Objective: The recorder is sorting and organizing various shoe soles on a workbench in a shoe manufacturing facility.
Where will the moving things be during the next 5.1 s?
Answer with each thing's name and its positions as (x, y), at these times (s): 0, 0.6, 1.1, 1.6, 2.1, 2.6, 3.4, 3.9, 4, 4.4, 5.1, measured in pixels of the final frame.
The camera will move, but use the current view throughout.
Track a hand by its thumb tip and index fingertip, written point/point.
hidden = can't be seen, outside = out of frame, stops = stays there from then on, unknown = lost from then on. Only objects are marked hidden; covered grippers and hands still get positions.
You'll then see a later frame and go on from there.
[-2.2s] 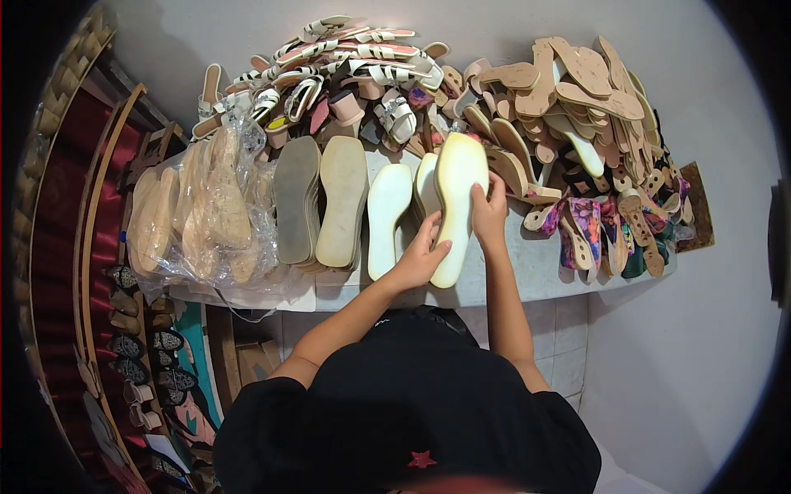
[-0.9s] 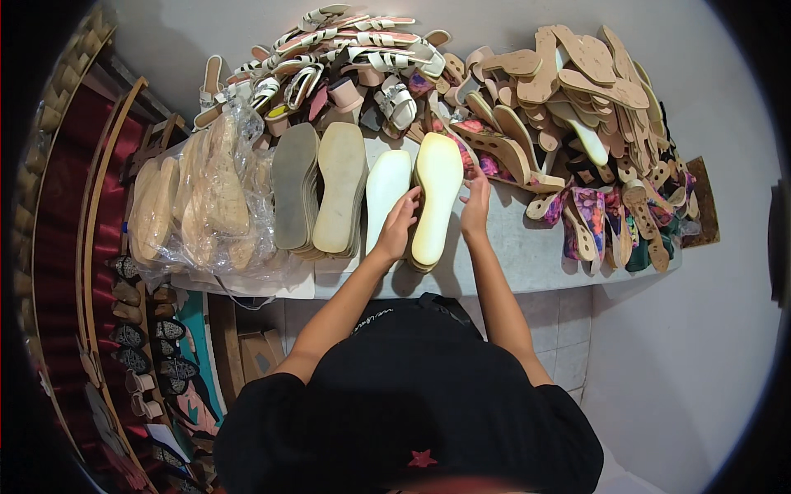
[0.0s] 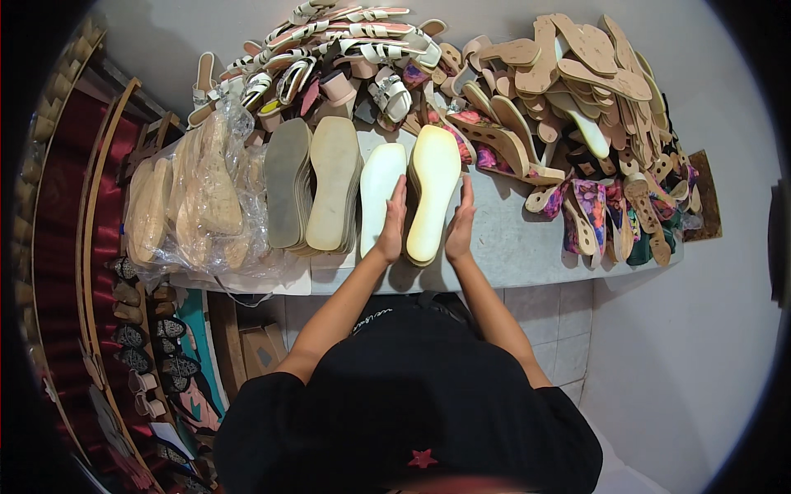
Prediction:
left hand: (387, 199)/(403, 175) (396, 171)/(407, 154) (416, 279)/(401, 242) (430, 273)/(407, 243) (430, 264)/(410, 248) (428, 263)/(410, 248) (428, 277)/(397, 241) (406, 227)/(406, 202) (454, 207)/(450, 182) (536, 151)/(530, 129) (590, 72)/(584, 45)
right hand: (475, 205)/(466, 177) (471, 155)/(453, 140) (462, 226)/(448, 217) (435, 252)/(438, 228) (434, 254)/(437, 225) (434, 250)/(434, 233) (434, 250)/(431, 240) (457, 211)/(456, 196) (469, 198)/(467, 184) (539, 144)/(541, 128) (620, 88)/(622, 89)

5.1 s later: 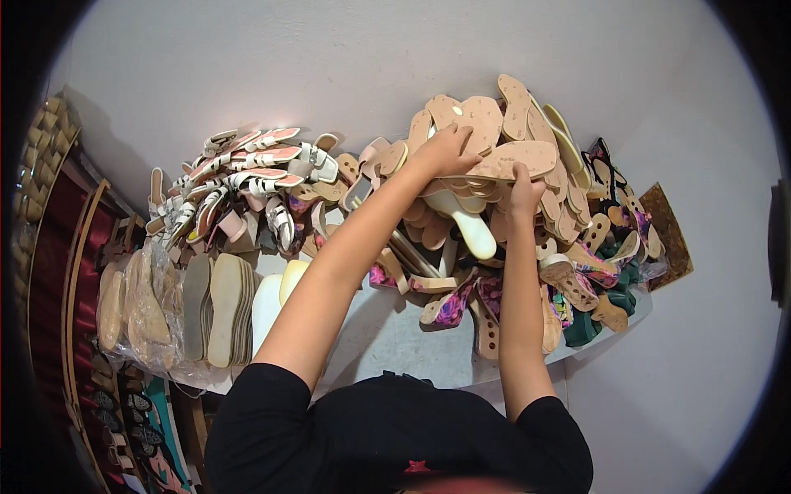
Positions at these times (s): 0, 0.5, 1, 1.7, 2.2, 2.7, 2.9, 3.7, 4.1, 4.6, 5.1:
bundle of white soles with tan backs: (507, 162) (496, 173) (421, 187) (376, 241) (303, 290) (258, 334) (250, 336) (267, 310) (272, 310) stops
left hand: (476, 156)/(468, 125) (348, 55)/(342, 52) (381, 129)/(382, 128) (378, 283)/(359, 223) (315, 317)/(294, 268) (254, 341)/(254, 308) (254, 347)/(249, 312) (282, 373)/(245, 331) (284, 369)/(252, 343) stops
right hand: (516, 163)/(525, 161) (524, 168)/(509, 140) (425, 177)/(454, 143) (388, 226)/(408, 195) (291, 291)/(338, 237) (258, 277)/(261, 258) (248, 276)/(251, 260) (266, 250)/(275, 244) (264, 263)/(272, 252) (271, 264)/(276, 256) (275, 266)/(275, 259)

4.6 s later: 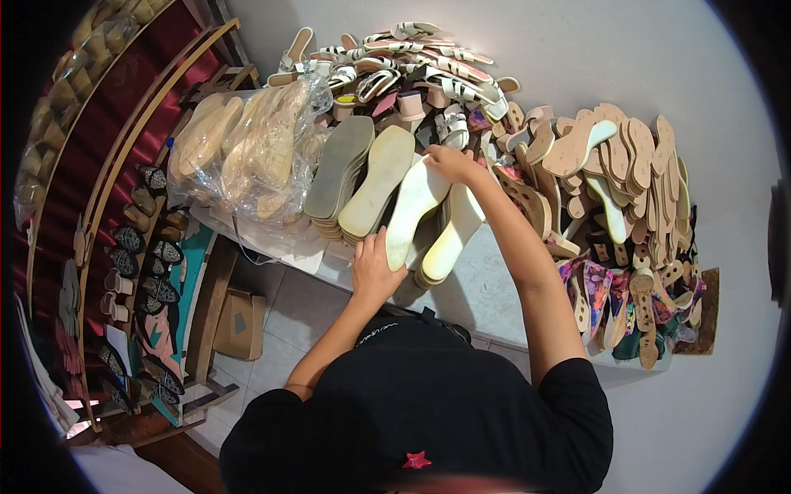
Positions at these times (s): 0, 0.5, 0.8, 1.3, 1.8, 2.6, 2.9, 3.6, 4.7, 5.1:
bundle of white soles with tan backs: (414, 206) (413, 209) (413, 210) (431, 190) stops
small bundle of white yellow-edged soles: hidden hidden hidden hidden (548, 133) (538, 127) (527, 135) (544, 137) (501, 199) (471, 203)
single white sole with tan back: (570, 146) (570, 146) (570, 146) (570, 146) (563, 144) (552, 149) stops
left hand: (400, 266)/(382, 228) (399, 267)/(380, 229) (400, 266)/(380, 231) (445, 228)/(438, 199) (539, 158)/(539, 140) (522, 144)/(517, 131) (510, 147)/(501, 130) (509, 152)/(510, 108) (480, 266)/(469, 206) (458, 265)/(449, 214)
right hand: (426, 161)/(429, 157) (428, 165)/(426, 159) (425, 173)/(426, 161) (533, 158)/(540, 133) (553, 169)/(570, 159) (535, 150)/(545, 139) (519, 170)/(524, 142) (571, 154)/(572, 132) (514, 172)/(529, 161) (490, 168)/(494, 159)

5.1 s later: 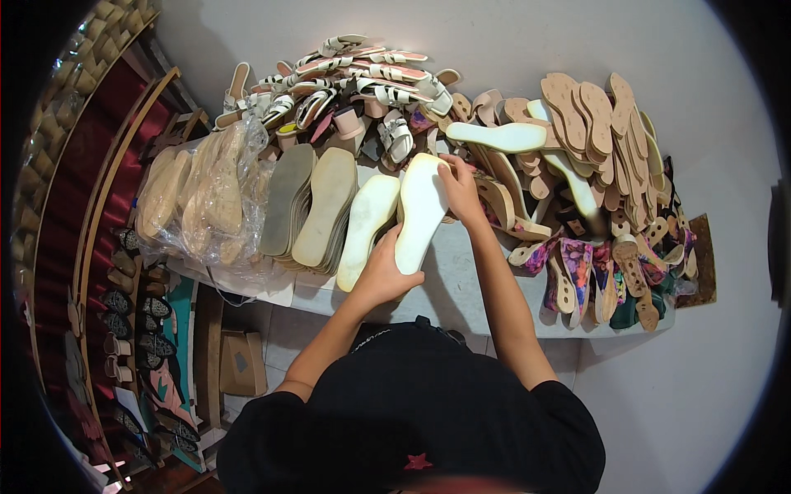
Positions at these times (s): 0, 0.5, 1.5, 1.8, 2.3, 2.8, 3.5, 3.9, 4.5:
small bundle of white yellow-edged soles: (420, 210) (419, 211) (405, 193) (356, 163) (335, 165) (331, 166) (308, 188) stops
left hand: (419, 275)/(401, 225) (416, 275)/(401, 225) (362, 240)/(358, 203) (300, 190)/(299, 156) (302, 184)/(307, 158) (301, 207)/(293, 174) (314, 217)/(295, 180) (456, 189)/(452, 147) (470, 147)/(483, 126)
right hand: (438, 168)/(442, 158) (430, 182)/(443, 162) (445, 178)/(452, 152) (393, 169)/(410, 152) (368, 169)/(376, 165) (366, 151)/(375, 144) (368, 164)/(381, 144) (498, 152)/(515, 143) (578, 150)/(602, 137)

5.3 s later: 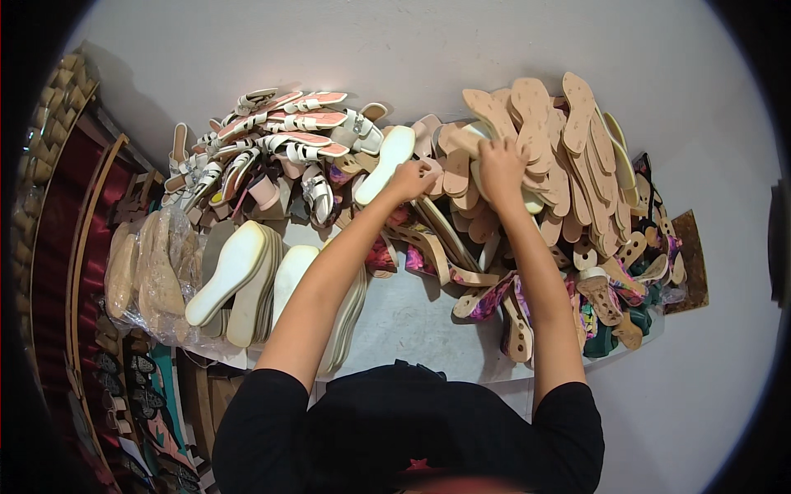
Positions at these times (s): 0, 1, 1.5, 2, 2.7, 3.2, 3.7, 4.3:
single white sole with tan back: (387, 163) (365, 180) stops
thick bundle of white soles: hidden (414, 117) (409, 131) (366, 127) (379, 143) (394, 142) (417, 138) (407, 145)
left hand: (434, 177)/(423, 166) (424, 160)/(401, 150) (422, 171)/(387, 151) (376, 153)/(362, 143) (382, 161)/(375, 149) (397, 153)/(396, 145) (397, 137)/(420, 138) (412, 158)/(413, 148)
right hand: (490, 157)/(488, 147) (481, 180)/(488, 160) (477, 171)/(481, 159) (441, 181)/(446, 167) (489, 144)/(494, 135) (508, 124)/(505, 115) (416, 167)/(430, 144) (511, 134)/(520, 119)

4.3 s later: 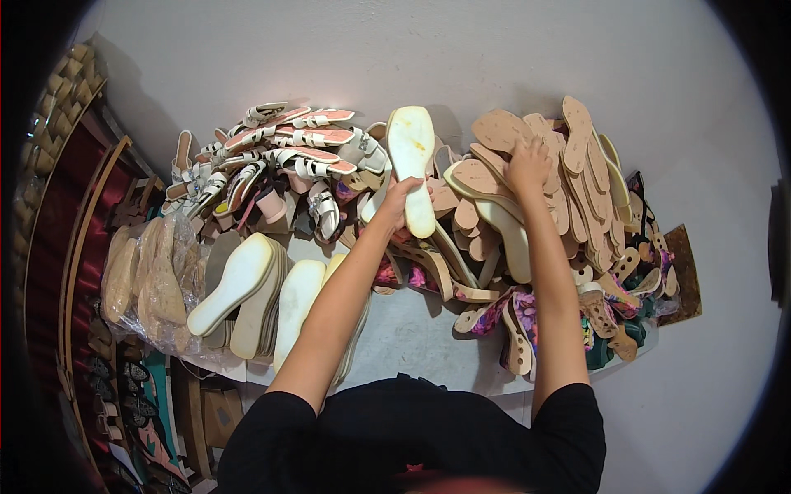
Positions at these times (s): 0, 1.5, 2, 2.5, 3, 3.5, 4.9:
thick bundle of white soles: (413, 164) (418, 184) (368, 191) (317, 222) (314, 237) (299, 250) (291, 300)
left hand: (418, 177)/(418, 167) (418, 194)/(430, 186) (334, 196)/(374, 185) (310, 238)/(341, 232) (293, 252)/(349, 247) (264, 245)/(323, 228) (301, 370)/(273, 323)
right hand: (512, 156)/(520, 141) (540, 156)/(545, 156) (402, 248)/(406, 225) (322, 301)/(351, 252) (315, 316)/(347, 266) (298, 325)/(327, 277) (301, 260)/(304, 238)

